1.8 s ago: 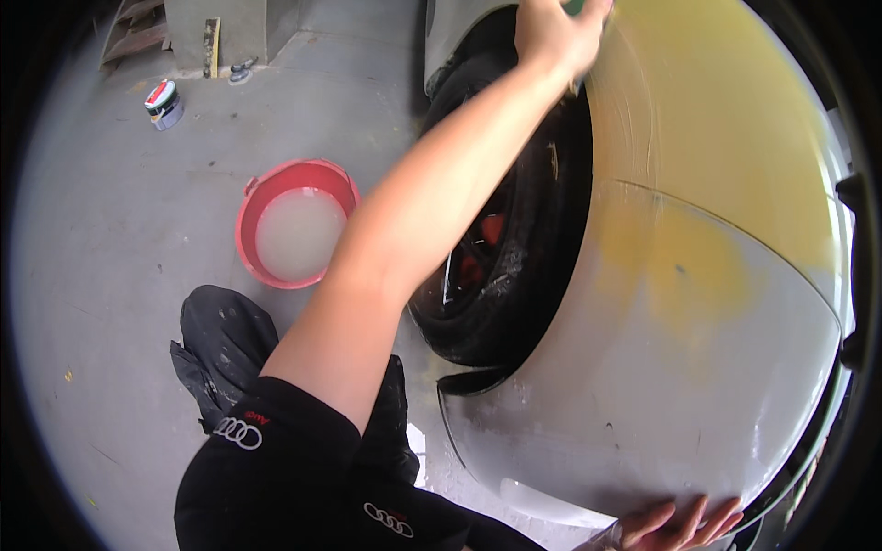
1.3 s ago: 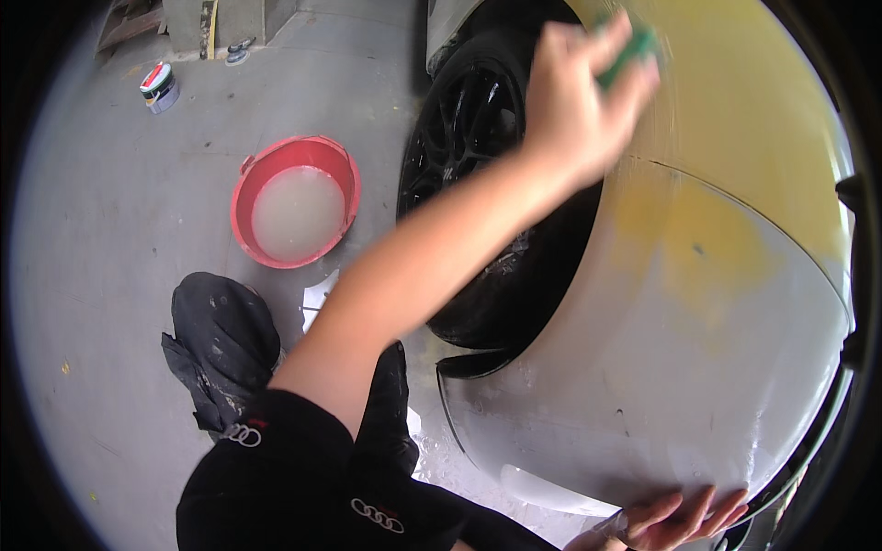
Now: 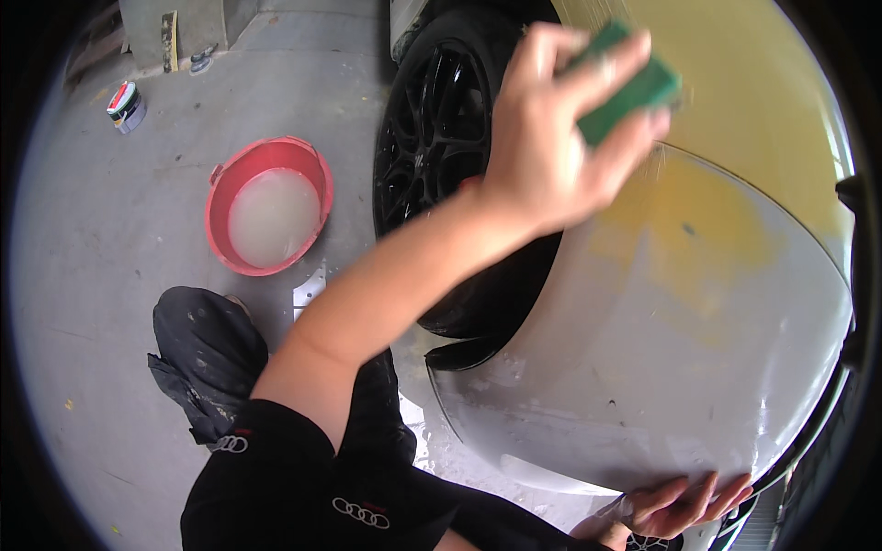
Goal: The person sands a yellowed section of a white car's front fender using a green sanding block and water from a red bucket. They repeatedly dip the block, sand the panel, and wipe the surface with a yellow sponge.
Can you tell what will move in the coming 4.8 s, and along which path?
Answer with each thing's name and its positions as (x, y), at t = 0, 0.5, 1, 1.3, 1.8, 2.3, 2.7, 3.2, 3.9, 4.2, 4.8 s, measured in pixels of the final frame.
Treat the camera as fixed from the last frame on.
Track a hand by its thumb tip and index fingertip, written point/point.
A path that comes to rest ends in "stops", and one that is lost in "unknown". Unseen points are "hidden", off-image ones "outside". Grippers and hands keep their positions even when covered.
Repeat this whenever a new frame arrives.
green sanding block: (623, 85) (594, 66) (570, 52) outside (586, 101) outside outside (585, 6) (628, 31) (647, 45) (575, 176)
left hand: (648, 99)/(633, 31) outside (585, 45)/(552, 2) (577, 27)/outside (610, 97)/(585, 28) (554, 10)/outside outside (608, 48)/outside (647, 3)/outside (652, 41)/outside (590, 214)/(599, 143)
right hand: (689, 487)/(723, 466) (693, 472)/(725, 453) (687, 496)/(720, 470) (693, 493)/(720, 474) (684, 502)/(718, 478) (680, 463)/(715, 451) (664, 465)/(698, 452) (684, 477)/(714, 464) (687, 478)/(716, 464) (691, 493)/(721, 479) (691, 471)/(724, 466)

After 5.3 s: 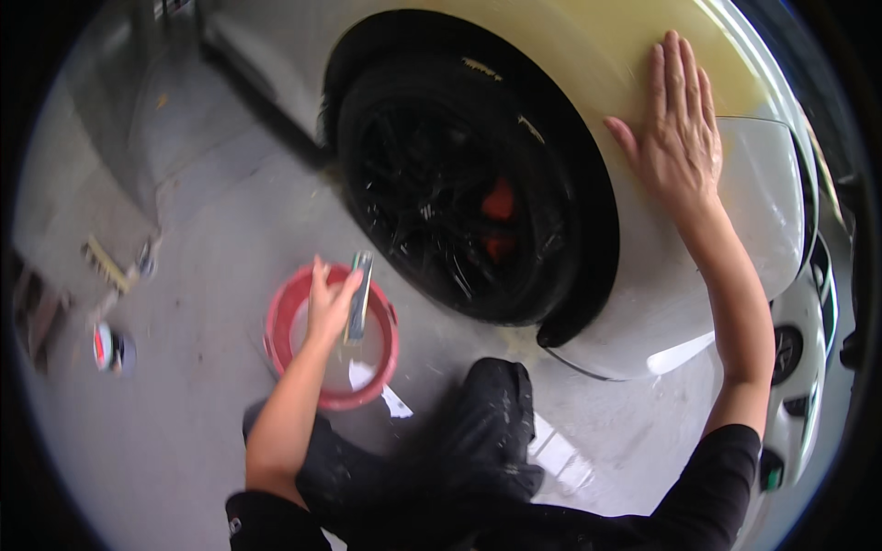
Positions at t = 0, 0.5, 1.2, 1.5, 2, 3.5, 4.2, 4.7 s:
green sanding block: (358, 296) (324, 308) (318, 302) (304, 293) (312, 291) (298, 239) (269, 240) (252, 241)
brown sandpaper sheet: hidden hidden hidden (307, 301) (319, 305) (336, 261) (329, 250) (325, 251)
yellow perforated sanding disc: hidden hidden hidden hidden hidden (351, 328) (342, 253) (336, 249)
left hand: (355, 269)/(316, 255) (330, 290)/(320, 261) (326, 284)/(322, 262) (313, 273)/(317, 270) (316, 264)/(332, 267) (307, 219)/(303, 217) (268, 216)/(290, 217) (229, 226)/(249, 225)
right hand: (612, 110)/(657, 41) (398, 41)/outside (478, 113)/(511, 54) (347, 321)/(353, 312) (321, 377)/(330, 368) (359, 307)/(349, 311) (344, 229)/(340, 234) (322, 223)/(331, 230)

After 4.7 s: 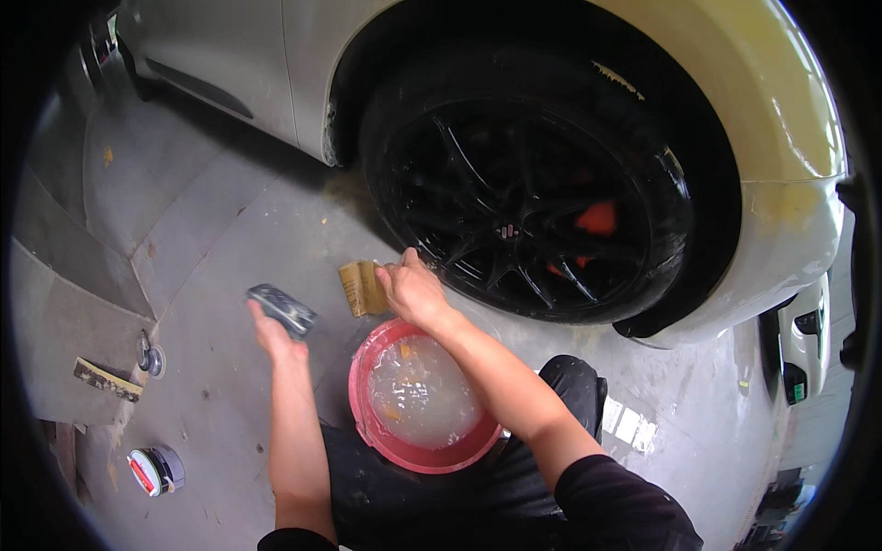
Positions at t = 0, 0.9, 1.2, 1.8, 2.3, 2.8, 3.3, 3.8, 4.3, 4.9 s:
green sanding block: (283, 310) (400, 327) (399, 359) (423, 417) (530, 18) outside outside outside outside outside
brown sandpaper sheet: (365, 288) (350, 274) stops
yellow perforated sanding disc: (411, 303) (395, 300) (404, 333) (421, 405) outside outside outside outside hidden hidden
left hand: (248, 301)/(271, 290) (364, 287)/(391, 276) (387, 324)/(402, 313) (402, 386)/(410, 391) (572, 35)/(524, 19) outside outside outside outside outside
right hand: (377, 271)/(383, 272) (419, 284)/(424, 271) (423, 329)/(422, 326) (457, 374)/(451, 376) outside unknown

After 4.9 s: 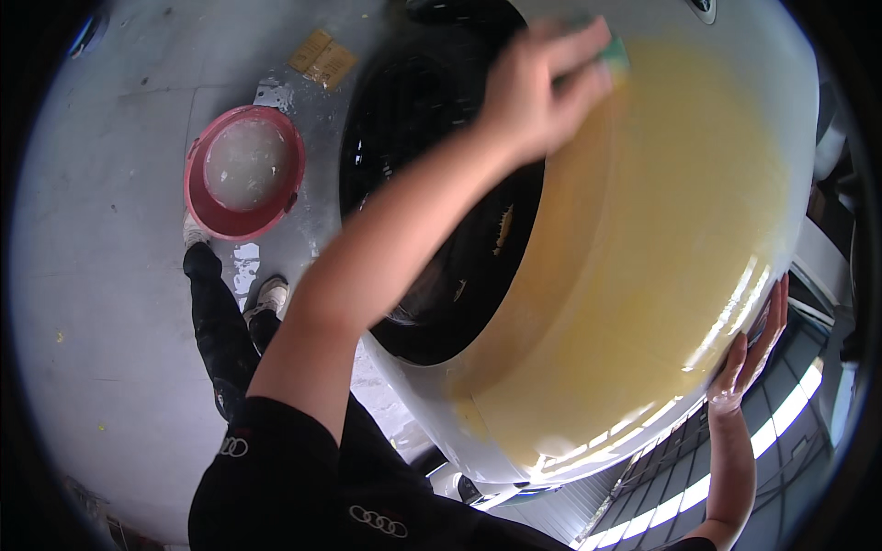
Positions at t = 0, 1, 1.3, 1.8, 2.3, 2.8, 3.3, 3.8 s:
green sanding block: (595, 52) (515, 277) (554, 239) (537, 348) (617, 92) (573, 190) (521, 284) (487, 330)
left hand: (600, 98)/(601, 48) (542, 255)/(561, 208) (567, 268)/(583, 225) (559, 339)/(586, 313) (628, 124)/(630, 74) (619, 177)/(624, 128) (524, 314)/(539, 285) (514, 323)/(526, 296)
right hand: (746, 344)/(778, 281) (749, 346)/(780, 285) (754, 346)/(779, 285) (759, 335)/(782, 279) (744, 350)/(778, 287) (738, 335)/(774, 283) (750, 302)/(766, 285) (727, 322)/(755, 302)

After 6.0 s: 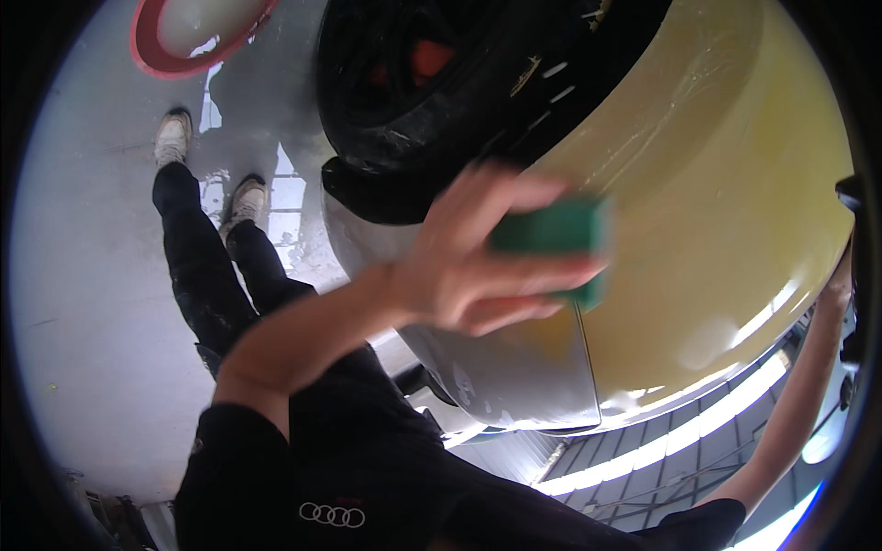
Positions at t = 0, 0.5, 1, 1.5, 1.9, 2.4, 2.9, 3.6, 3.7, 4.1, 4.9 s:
green sanding block: (554, 248) (558, 221) (803, 111) (783, 86) hidden (800, 64) (680, 30) (593, 76) outside hidden outside
left hand: (564, 293)/(600, 263) (563, 256)/(604, 224) (753, 205)/(785, 171) (733, 151)/(770, 104) unknown

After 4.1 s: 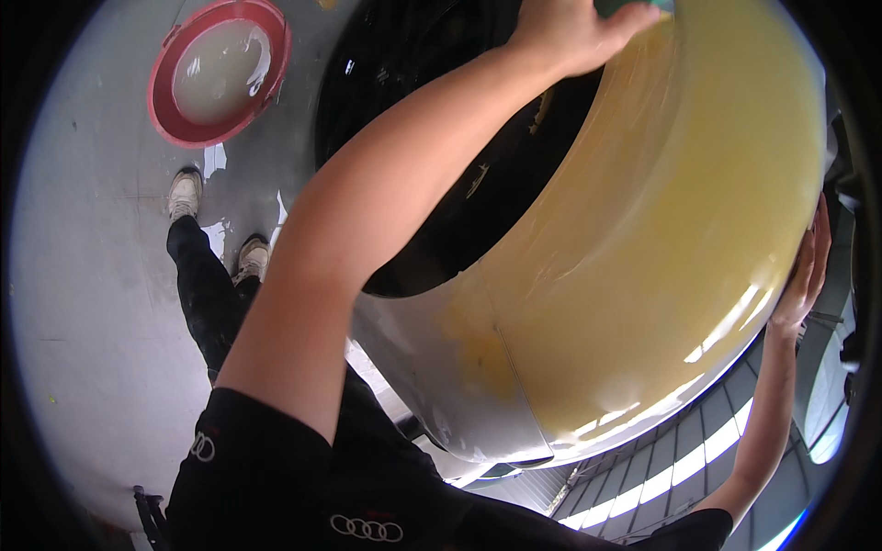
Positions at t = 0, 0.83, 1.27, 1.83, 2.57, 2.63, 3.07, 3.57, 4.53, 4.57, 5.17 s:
green sanding block: (639, 7) (583, 62) (506, 206) (381, 245) (168, 391) (182, 487) hidden (777, 369) (762, 259) stops
yellow perforated sanding disc: hidden (597, 33) (497, 248) (381, 238) (217, 288) (195, 380) hidden outside hidden hidden outside
left hand: (653, 16)/outside outside/(588, 22) (528, 167)/(525, 178) (371, 189)/(381, 190) (492, 267)/(264, 283) (433, 346)/(219, 326) outside/(109, 489) (714, 342)/(661, 331) (713, 276)/(714, 289) (697, 268)/(692, 285) (249, 14)/(267, 118)
right hand: (815, 242)/(818, 200) (769, 253)/(802, 225) unknown

